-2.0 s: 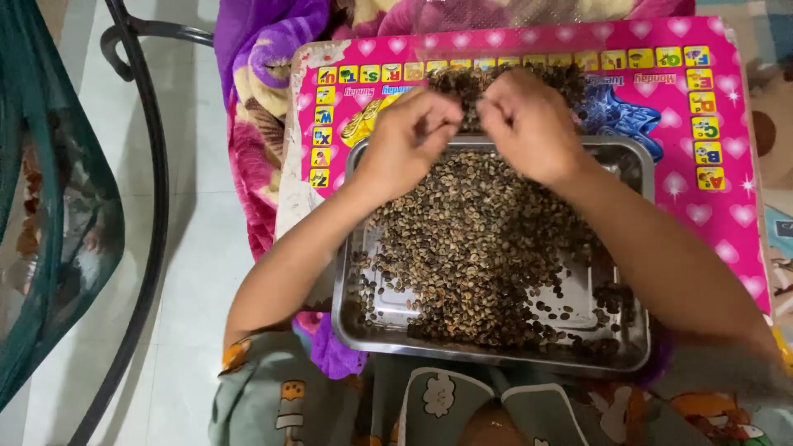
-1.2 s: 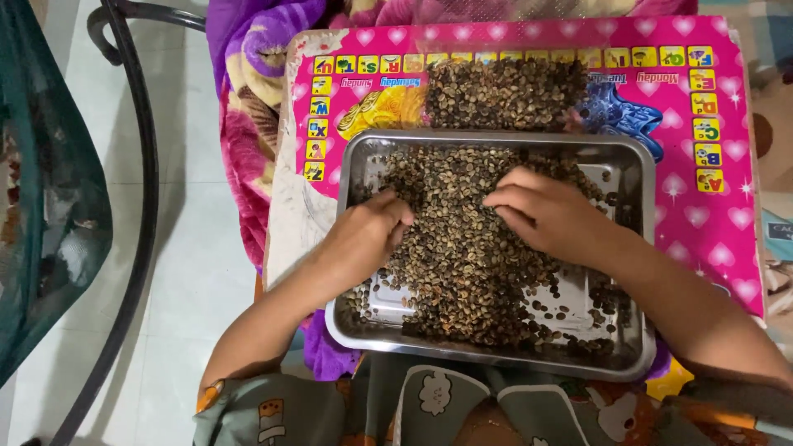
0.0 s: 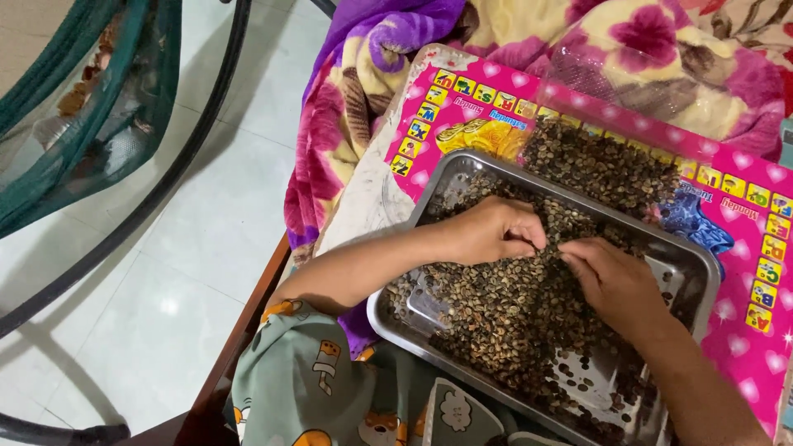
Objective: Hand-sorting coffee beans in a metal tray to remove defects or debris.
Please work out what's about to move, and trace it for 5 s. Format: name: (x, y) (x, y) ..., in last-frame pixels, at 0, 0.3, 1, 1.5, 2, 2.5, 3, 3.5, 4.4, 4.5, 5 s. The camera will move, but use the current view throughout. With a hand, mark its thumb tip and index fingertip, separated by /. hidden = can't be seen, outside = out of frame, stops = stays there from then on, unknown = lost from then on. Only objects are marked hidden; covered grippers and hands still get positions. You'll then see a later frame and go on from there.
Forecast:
pinch of dark coffee beans: (540, 251) (540, 251) (540, 256) (537, 261) (536, 260) (586, 175) hidden hidden hidden hidden hidden
left hand: (527, 253)/(535, 251) (527, 254)/(536, 253) (526, 258)/(538, 256) (526, 267)/(535, 260) (524, 267)/(535, 261) (563, 187)/(584, 173) (513, 260)/(510, 255) (527, 258)/(527, 257) (541, 189)/(560, 180) (556, 171)/(580, 161) (529, 223)/(540, 228)
right hand: (569, 263)/(566, 246) (570, 264)/(565, 247) (571, 265)/(564, 251) (569, 267)/(563, 252) (571, 265)/(561, 250) (626, 187)/(626, 162) (549, 267)/(543, 258) (556, 261)/(549, 252) (583, 236)/(577, 218) (563, 254)/(557, 237) (573, 262)/(574, 239)

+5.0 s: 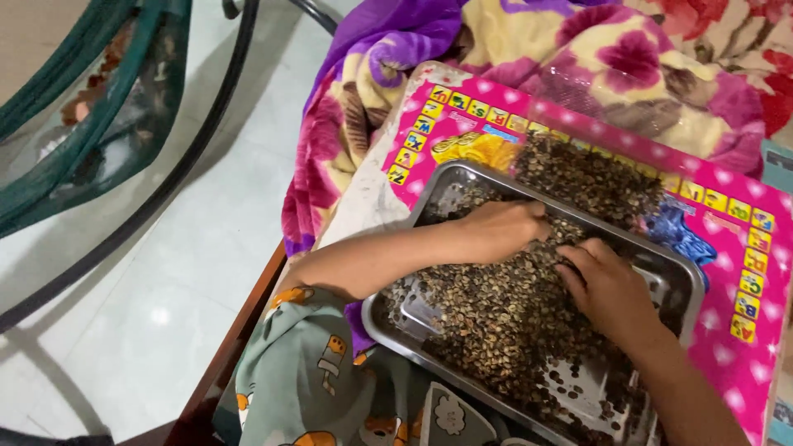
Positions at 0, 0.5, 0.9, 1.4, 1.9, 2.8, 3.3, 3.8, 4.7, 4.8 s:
left hand: (521, 234)/(532, 239) (537, 250)/(529, 251) (541, 255)/(534, 253) (541, 262)/(541, 258) (544, 259)/(546, 253) (550, 255)/(549, 252) (547, 232)/(549, 232) (584, 175)/(561, 174) (522, 225)/(519, 226) (524, 226)/(522, 228)
right hand: (563, 272)/(565, 250) (561, 276)/(561, 262) (567, 276)/(559, 262) (607, 236)/(605, 228) (573, 251)/(569, 233) (555, 262)/(550, 260) (623, 184)/(625, 171) (589, 247)/(577, 241) (556, 248)/(556, 245) (556, 259)/(554, 253)

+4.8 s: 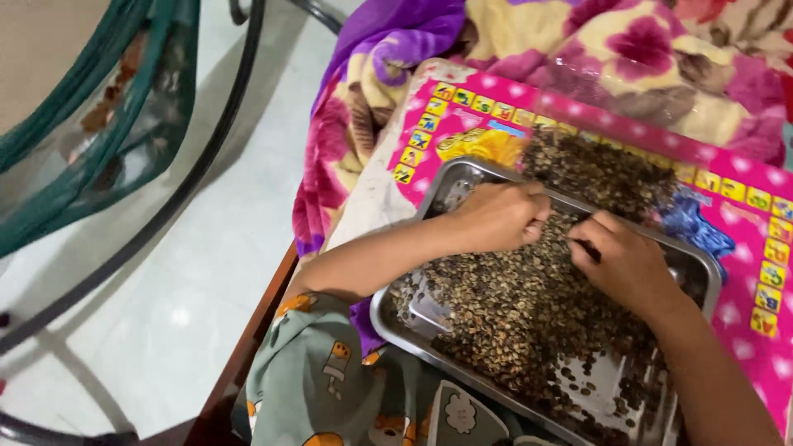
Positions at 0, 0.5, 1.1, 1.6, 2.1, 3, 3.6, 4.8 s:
left hand: (525, 216)/(524, 218) (522, 222)/(526, 225) (523, 224)/(527, 227) stops

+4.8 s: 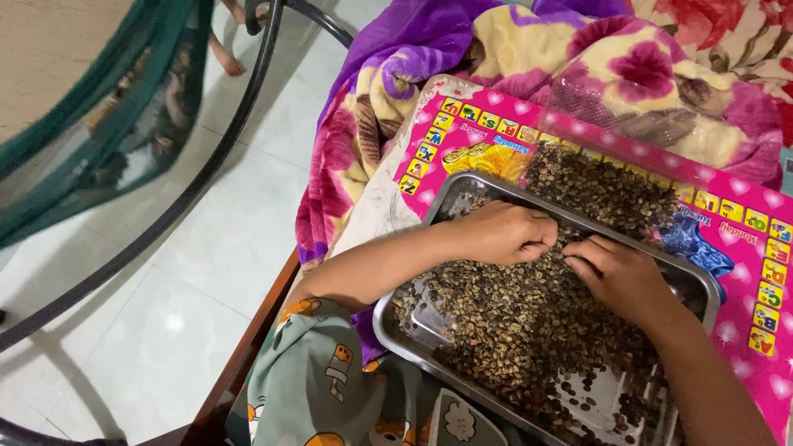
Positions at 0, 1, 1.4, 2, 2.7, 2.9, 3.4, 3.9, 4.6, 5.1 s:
pinch of dark coffee beans: (563, 255) (563, 255) (562, 255) (564, 255) (562, 250) (580, 235) (623, 210) hidden hidden hidden
left hand: (531, 240)/(536, 246) (532, 242)/(534, 247) (531, 243)/(533, 246) (533, 243)/(535, 247) (531, 239)/(529, 247) (527, 241)/(530, 249) (561, 178)/(573, 181) (517, 217)/(524, 213) (531, 223)/(533, 218) (526, 224)/(532, 223)
right hand: (573, 264)/(570, 252) (574, 265)/(570, 253) (573, 266)/(568, 253) (575, 265)/(572, 252) (577, 262)/(566, 247) (603, 243)/(583, 230) (628, 224)/(626, 198) (563, 227)/(563, 229) (567, 243)/(548, 246) (533, 261)/(530, 256)

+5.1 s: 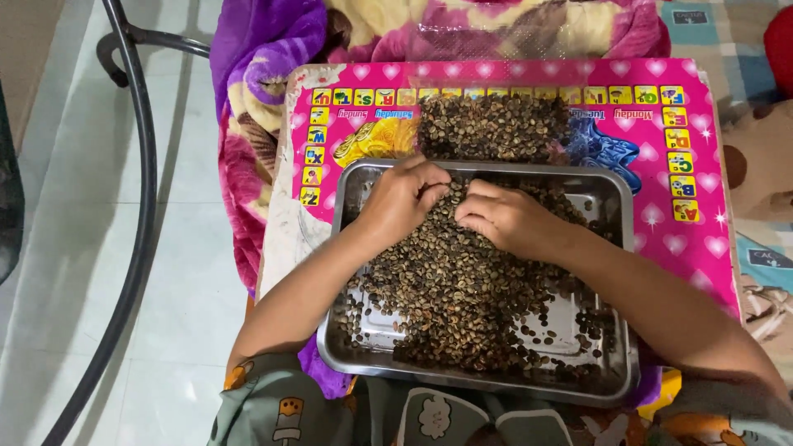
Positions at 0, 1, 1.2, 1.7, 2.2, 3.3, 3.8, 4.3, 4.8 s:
left hand: (442, 188)/(446, 185) (437, 198)/(443, 198) (429, 238)/(432, 229) (438, 222)/(442, 229) (450, 133)/(457, 138) (447, 255)/(456, 251) (467, 196)/(468, 199) (406, 219)/(409, 234) (384, 264)/(389, 273)
right hand: (461, 222)/(459, 217) (511, 165)/(508, 160) (487, 246)/(481, 235) (479, 257)/(466, 240) (500, 157)/(484, 150) (487, 217)/(468, 211) (510, 170)/(494, 155) (527, 272)/(512, 259) (523, 254)/(508, 246)

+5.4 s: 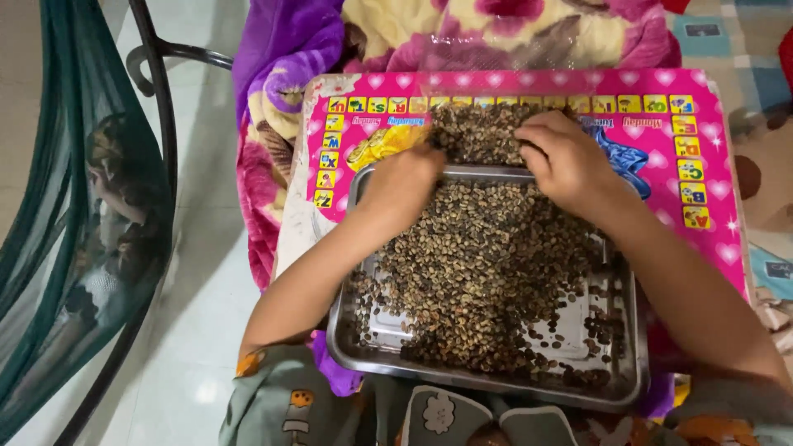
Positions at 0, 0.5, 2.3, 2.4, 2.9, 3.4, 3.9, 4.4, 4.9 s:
left hand: (431, 172)/(438, 171) (418, 200)/(418, 193) (468, 174)/(474, 171) (471, 185)/(477, 180) (481, 229)/(490, 220) (414, 210)/(421, 203) (417, 212)/(421, 207) (430, 214)/(432, 215) (454, 162)/(467, 153)
right hand: (524, 148)/(516, 132) (529, 172)/(518, 166) (522, 178)/(511, 172) stops

